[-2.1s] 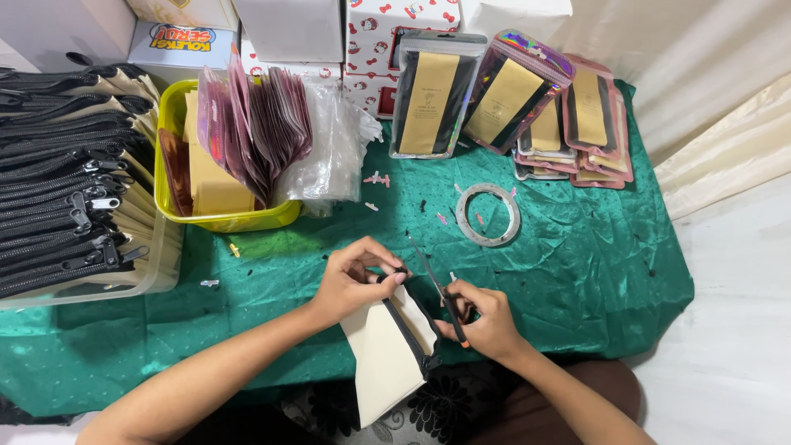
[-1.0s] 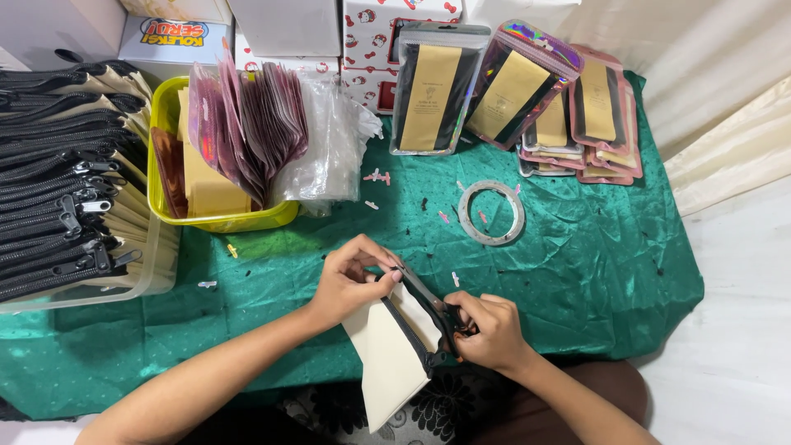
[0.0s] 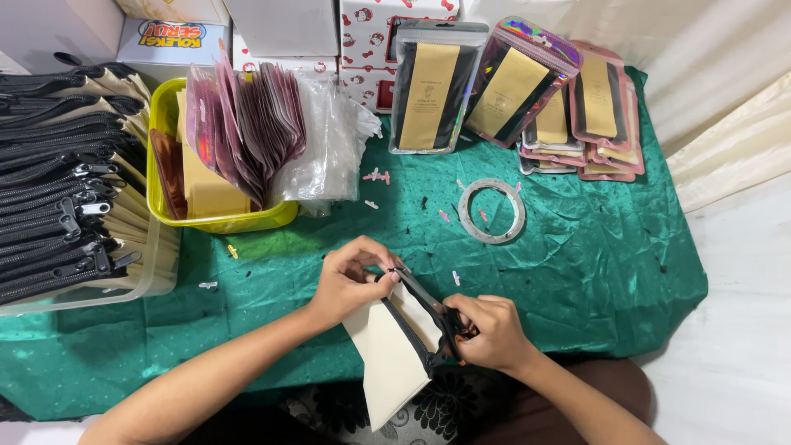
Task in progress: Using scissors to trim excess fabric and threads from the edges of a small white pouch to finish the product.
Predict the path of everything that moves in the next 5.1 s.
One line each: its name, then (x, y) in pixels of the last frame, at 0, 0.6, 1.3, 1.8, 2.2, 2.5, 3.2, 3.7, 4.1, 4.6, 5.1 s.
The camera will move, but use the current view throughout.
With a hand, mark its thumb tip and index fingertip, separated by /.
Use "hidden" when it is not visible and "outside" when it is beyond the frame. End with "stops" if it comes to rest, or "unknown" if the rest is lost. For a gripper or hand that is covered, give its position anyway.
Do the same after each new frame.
cream pouch with black zipper: (393, 349) (394, 347) (409, 339) (408, 336) (405, 336) (404, 340) (402, 340) stops
left hand: (398, 275)/(387, 268) (399, 274)/(387, 266) (394, 269)/(391, 250) (391, 262)/(385, 255) (391, 262)/(377, 259) (394, 267)/(379, 264) (395, 266)/(379, 266) (395, 265)/(376, 268) (395, 267)/(386, 260) stops
right hand: (450, 328)/(448, 315) (465, 318)/(448, 314) (442, 333)/(452, 315) (444, 335)/(454, 319) (433, 347)/(458, 322) (443, 344)/(455, 321) (447, 342)/(455, 321) (446, 341)/(460, 327) (436, 341)/(454, 326) stops

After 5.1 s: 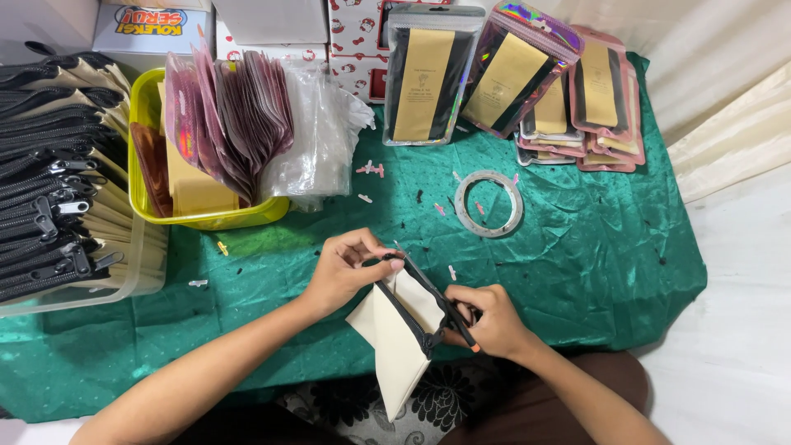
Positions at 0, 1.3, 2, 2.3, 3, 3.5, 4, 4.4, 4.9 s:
left hand: (398, 266)/(389, 258) (396, 248)/(396, 236) (394, 260)/(386, 253) (394, 258)/(389, 249) (395, 256)/(389, 248) (394, 257)/(390, 249) (393, 259)/(388, 250) (395, 263)/(391, 253) (396, 265)/(392, 255)

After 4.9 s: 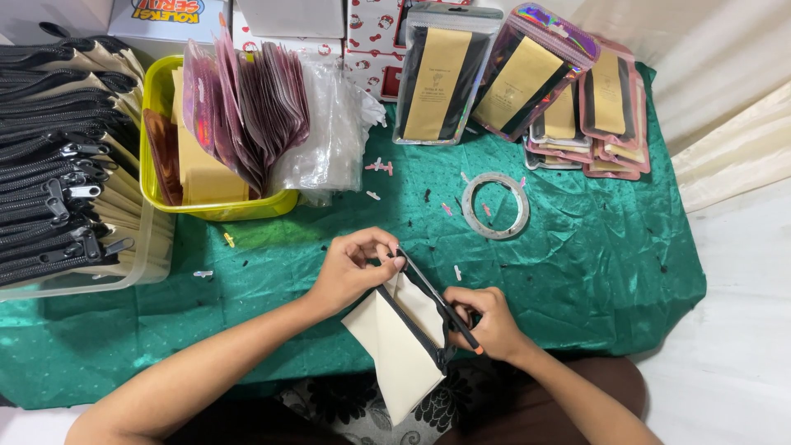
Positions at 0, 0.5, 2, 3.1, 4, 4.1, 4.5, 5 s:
right hand: (437, 332)/(453, 322) (443, 331)/(453, 322) (434, 332)/(448, 321) (429, 334)/(431, 307) (423, 341)/(447, 323) (425, 338)/(451, 324) stops

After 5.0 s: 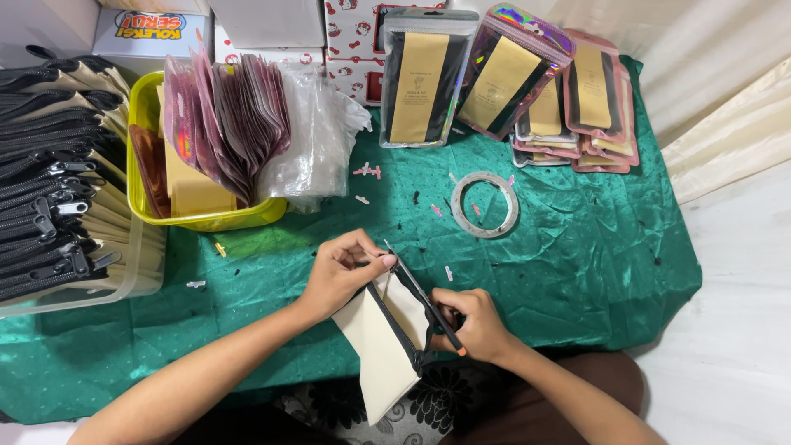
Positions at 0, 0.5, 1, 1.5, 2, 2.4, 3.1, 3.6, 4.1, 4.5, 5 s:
cream pouch with black zipper: (382, 342) (387, 336) (386, 341) (387, 341) (385, 340) (389, 340) (389, 338) (401, 315) (397, 307) (395, 317) (404, 311)
black-handled scissors: (428, 299) (431, 295) (433, 298) (430, 297) (430, 299) (432, 298) (442, 289) (449, 279) (460, 264) (434, 272) (433, 284)
left hand: (392, 259)/(387, 254) (393, 253)/(392, 244) (395, 258)/(394, 251) (395, 257)/(394, 250) (395, 258)/(394, 250) (395, 257)/(394, 248) (396, 253)/(398, 247) (392, 234)/(400, 220) (371, 239)/(378, 231) (380, 240)/(382, 235) (377, 249)/(378, 239)
right hand: (417, 336)/(442, 325) (422, 328)/(451, 324) (417, 342)/(444, 326) (419, 334)/(446, 326) (419, 344)/(432, 319) (418, 334)/(444, 327) (426, 331)/(441, 324) (448, 319)/(441, 312) (452, 302)/(456, 254) (427, 327)/(429, 275) (429, 328)/(448, 282)

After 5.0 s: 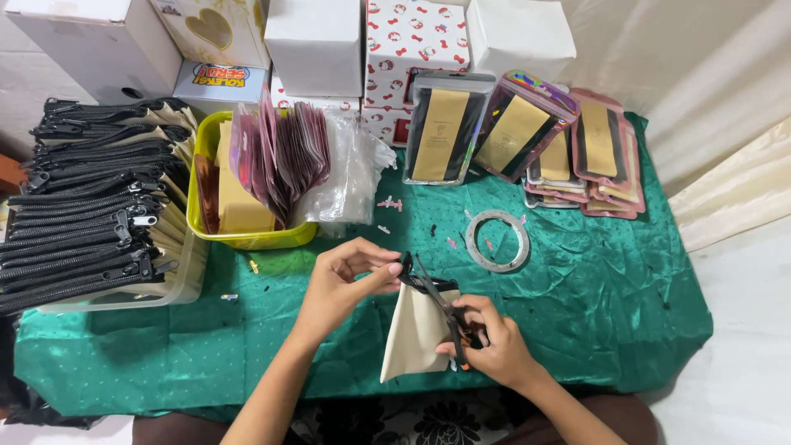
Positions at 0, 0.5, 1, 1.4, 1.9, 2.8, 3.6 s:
cream pouch with black zipper: (418, 329) (420, 339) (424, 342) (423, 345) (426, 347) (425, 348) (419, 350)
black-handled scissors: (445, 310) (447, 315) (451, 316) (456, 315) (457, 319) (460, 316) (481, 305)
left hand: (397, 271)/(398, 262) (404, 279)/(403, 263) (405, 279)/(408, 275) (413, 284)/(412, 275) (414, 287)/(411, 277) (415, 285)/(415, 274) (421, 286)/(425, 286)
right hand: (439, 352)/(459, 309) (439, 351)/(454, 311) (445, 344)/(455, 312) (455, 336)/(460, 321) (451, 346)/(464, 322) (456, 334)/(464, 326) (469, 323)/(477, 325)

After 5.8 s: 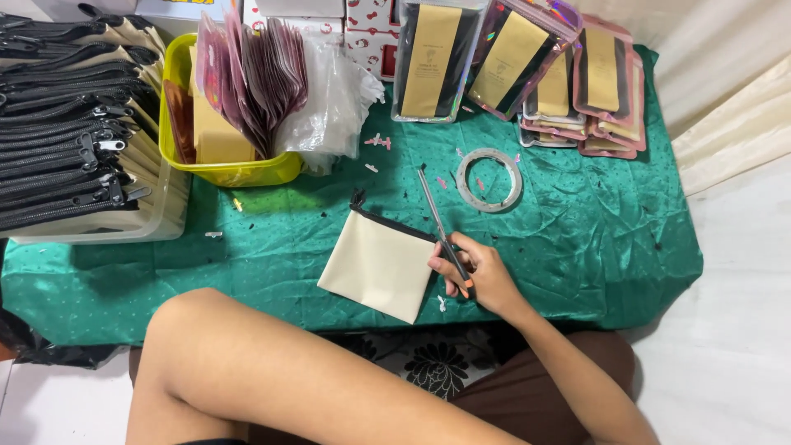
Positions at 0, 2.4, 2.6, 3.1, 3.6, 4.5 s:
cream pouch with black zipper: (378, 265) (378, 265) (378, 265) (373, 263) (391, 251) (401, 253)
black-handled scissors: (444, 236) (430, 241) (428, 234) (424, 252) (439, 247) (439, 248)
right hand: (430, 262)/(433, 258) (422, 270)/(430, 265) (424, 266)/(435, 262) (421, 278)/(427, 262) stops

